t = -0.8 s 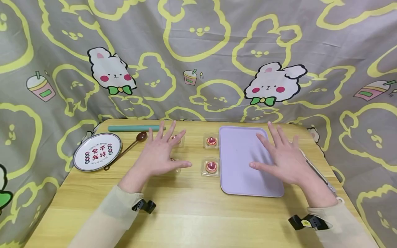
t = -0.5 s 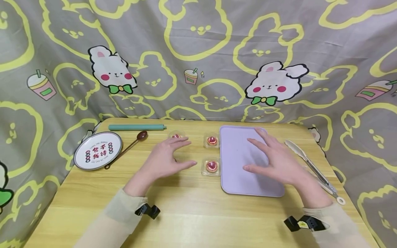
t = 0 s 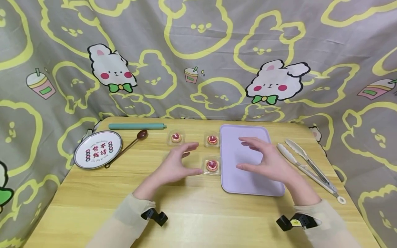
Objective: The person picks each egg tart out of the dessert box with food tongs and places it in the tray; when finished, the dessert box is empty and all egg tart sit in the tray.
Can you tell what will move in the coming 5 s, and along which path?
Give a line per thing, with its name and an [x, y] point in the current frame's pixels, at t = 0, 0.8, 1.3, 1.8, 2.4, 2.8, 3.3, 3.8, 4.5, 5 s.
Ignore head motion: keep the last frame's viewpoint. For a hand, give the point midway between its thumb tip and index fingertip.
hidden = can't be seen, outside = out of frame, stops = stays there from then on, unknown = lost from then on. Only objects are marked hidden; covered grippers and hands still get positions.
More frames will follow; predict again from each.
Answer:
left hand: [201, 158] [207, 164] [208, 164] [209, 165] [209, 168] [209, 168] [209, 167] [208, 162] stops
right hand: [239, 153] [225, 158] [217, 162] [214, 164] [214, 165] [214, 166] [216, 163] [217, 161] [218, 161] [221, 161]

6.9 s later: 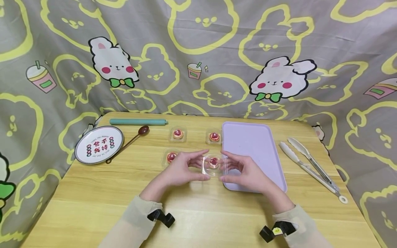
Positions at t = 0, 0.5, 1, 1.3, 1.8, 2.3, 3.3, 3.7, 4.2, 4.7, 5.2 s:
clear plastic dome lid: [215, 166] [212, 180] stops
left hand: [209, 165] [207, 182] [208, 183] [209, 180] [198, 175] [170, 155] [172, 161] [172, 164] stops
right hand: [221, 166] [219, 182] [218, 185] [219, 182] [221, 175] [205, 163] [175, 160] [175, 163] [174, 163] [174, 162] [174, 159]

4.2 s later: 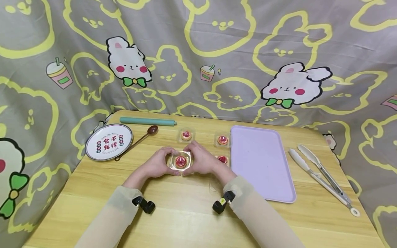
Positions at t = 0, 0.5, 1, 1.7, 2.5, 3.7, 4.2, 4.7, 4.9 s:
clear plastic dome lid: [181, 161] [181, 160] [182, 159] [203, 156] [222, 159] [221, 164] [220, 164] [207, 172] [200, 176]
left hand: [181, 166] [181, 166] [181, 165] [176, 158] [218, 160] [216, 164] [216, 165] [202, 172] [196, 176]
right hand: [183, 164] [182, 163] [183, 160] [204, 158] [227, 161] [228, 165] [228, 165] [213, 173] [207, 178]

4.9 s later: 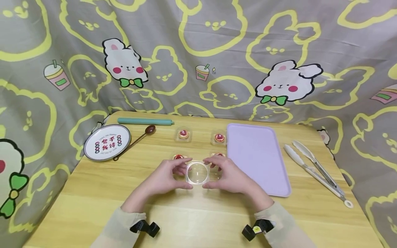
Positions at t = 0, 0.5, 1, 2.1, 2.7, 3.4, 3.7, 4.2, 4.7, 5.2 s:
left hand: [192, 173] [188, 179] [189, 180] [211, 137] [215, 138] [217, 141] [217, 141] [216, 139] [217, 136] [217, 145]
right hand: [203, 175] [200, 180] [201, 181] [227, 137] [223, 136] [224, 139] [224, 139] [227, 136] [229, 138] [228, 147]

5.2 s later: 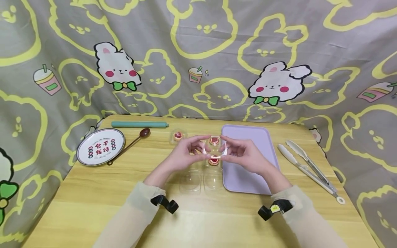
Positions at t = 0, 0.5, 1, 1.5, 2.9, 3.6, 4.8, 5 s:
clear plastic dome lid: [215, 147] [214, 148] [213, 153] [211, 158] [167, 180] stops
left hand: [211, 147] [209, 150] [207, 155] [206, 157] [158, 179] [160, 179] [170, 135] [173, 136]
right hand: [222, 148] [221, 149] [220, 153] [218, 157] [171, 181] [176, 183] [189, 137] [184, 136]

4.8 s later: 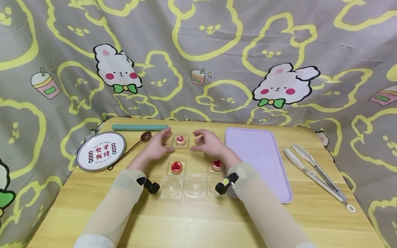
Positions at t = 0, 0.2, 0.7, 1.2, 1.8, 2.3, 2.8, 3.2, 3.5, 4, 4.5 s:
clear plastic dome lid: [181, 140] [181, 140] [181, 142] [180, 142] [180, 143] [180, 142] [180, 141] [181, 140] [185, 140] [195, 140] [203, 145]
left hand: [172, 139] [174, 139] [178, 143] [178, 144] [179, 145] [178, 145] [178, 145] [179, 144] [178, 144] [171, 140] [191, 140]
right hand: [192, 141] [187, 140] [184, 141] [183, 143] [183, 143] [183, 144] [181, 145] [182, 142] [187, 140] [195, 140] [204, 146]

